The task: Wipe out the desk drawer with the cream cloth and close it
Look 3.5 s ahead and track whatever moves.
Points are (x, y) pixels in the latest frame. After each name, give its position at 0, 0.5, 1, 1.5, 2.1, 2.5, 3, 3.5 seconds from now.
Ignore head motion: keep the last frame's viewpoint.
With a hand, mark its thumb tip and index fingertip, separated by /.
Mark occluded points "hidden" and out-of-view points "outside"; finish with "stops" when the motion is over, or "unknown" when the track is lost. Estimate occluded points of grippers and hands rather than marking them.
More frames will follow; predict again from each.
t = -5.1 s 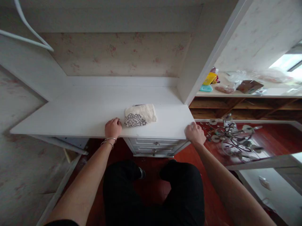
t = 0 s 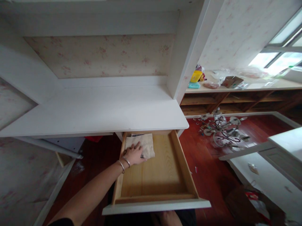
cream cloth with dark pattern: (140, 146) (141, 146) (157, 143) (161, 143) (165, 165) (157, 169) (141, 154) (148, 146)
left hand: (146, 160)/(144, 149) (149, 151)/(146, 142) (166, 147)/(161, 138) (172, 147)/(168, 139) (176, 174)/(173, 164) (166, 180)/(162, 165) (147, 160)/(147, 149) (156, 151)/(154, 141)

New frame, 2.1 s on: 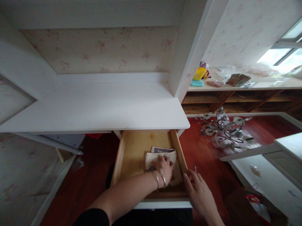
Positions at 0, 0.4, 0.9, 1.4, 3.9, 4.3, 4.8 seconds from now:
cream cloth with dark pattern: (163, 166) (154, 169) (139, 154) (147, 145) (160, 144) (162, 146) (150, 171)
left hand: (174, 176)/(171, 165) (163, 182)/(160, 165) (144, 160)/(145, 149) (155, 151)/(153, 140) (168, 148)/(166, 140) (170, 152)/(169, 142) (156, 181)/(158, 165)
right hand: (186, 178)/(185, 174) (187, 179)/(185, 174) (186, 181)/(185, 177) (186, 180)/(185, 176) (205, 176)/(201, 171) (190, 170)/(188, 166) (189, 172)/(186, 168)

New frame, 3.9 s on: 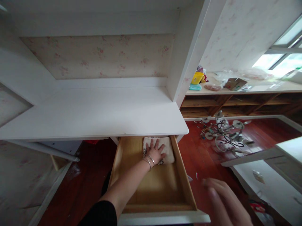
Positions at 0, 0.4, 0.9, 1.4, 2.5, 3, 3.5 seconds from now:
cream cloth with dark pattern: (158, 150) (160, 152) (149, 180) (137, 156) (159, 174) (142, 174) (138, 154)
left hand: (166, 155)/(164, 146) (169, 159)/(167, 148) (155, 191)/(156, 174) (141, 160)/(145, 151) (168, 187)/(167, 168) (146, 186)/(148, 167) (142, 162)/(145, 147)
right hand: (206, 189)/(201, 182) (190, 180)/(188, 175) (188, 181)/(186, 177) (188, 181)/(185, 179) (189, 181)/(185, 180) (189, 184)/(185, 180) (188, 184)/(185, 179)

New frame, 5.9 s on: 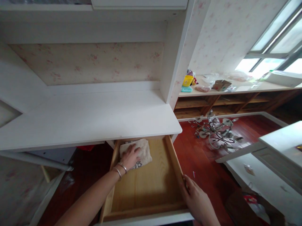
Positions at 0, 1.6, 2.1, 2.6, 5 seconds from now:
cream cloth with dark pattern: (136, 153) (139, 148) (165, 150) (165, 175) (146, 206)
left hand: (139, 160)/(140, 149) (139, 146)/(137, 141) (169, 146)/(170, 140) (170, 189)/(175, 184) (144, 224)/(154, 219)
right hand: (183, 183)/(181, 178) (183, 184)/(181, 184) (184, 183)/(181, 184) (182, 184)/(180, 187) (189, 182)/(183, 183)

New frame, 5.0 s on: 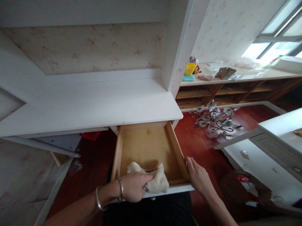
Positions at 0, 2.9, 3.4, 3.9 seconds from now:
cream cloth with dark pattern: (149, 178) (107, 189) (92, 188) (78, 188)
wooden desk drawer with white front: (149, 160) (149, 160) (147, 152) (145, 144)
left hand: (148, 191)/(156, 188) (93, 217)/(115, 205) unknown
right hand: (188, 160)/(183, 162) (209, 170)/(207, 166) unknown

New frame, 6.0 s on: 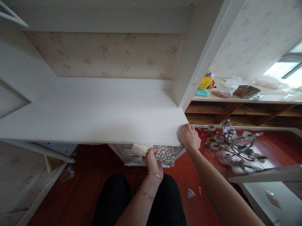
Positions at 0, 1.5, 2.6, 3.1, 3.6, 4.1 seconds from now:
cream cloth with dark pattern: (155, 154) (126, 156) (173, 157) (142, 159) (124, 153) (162, 154)
left hand: (156, 149)/(154, 147) (128, 151)/(127, 150) (171, 154)/(172, 151) (143, 156)/(143, 154) (125, 150)/(123, 146) (164, 156)/(162, 150)

